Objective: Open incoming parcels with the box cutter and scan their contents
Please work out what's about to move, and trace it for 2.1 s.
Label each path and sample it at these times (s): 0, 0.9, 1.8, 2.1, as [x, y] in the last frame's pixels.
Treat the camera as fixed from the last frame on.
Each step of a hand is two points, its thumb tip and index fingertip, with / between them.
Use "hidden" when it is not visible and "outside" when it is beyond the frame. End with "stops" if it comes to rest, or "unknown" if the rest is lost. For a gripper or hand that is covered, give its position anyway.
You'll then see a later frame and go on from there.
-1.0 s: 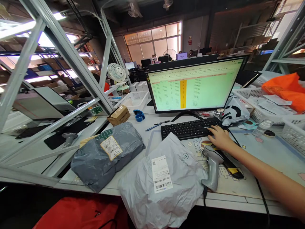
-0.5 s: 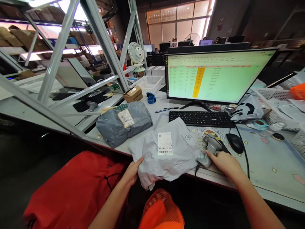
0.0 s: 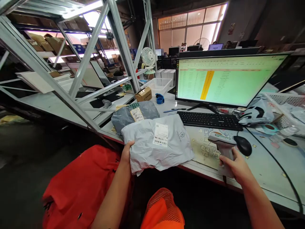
gray barcode scanner: [224, 149] [211, 158] [212, 161] [212, 161]
black computer mouse: [243, 145] [243, 145] [236, 140] [235, 140]
left hand: [137, 141]/[141, 141] [137, 146]/[132, 143] [135, 149]/[131, 143] [134, 148]/[131, 144]
right hand: [220, 155]/[223, 153] [214, 149]/[215, 155] [233, 140]/[234, 136] [233, 141]/[234, 136]

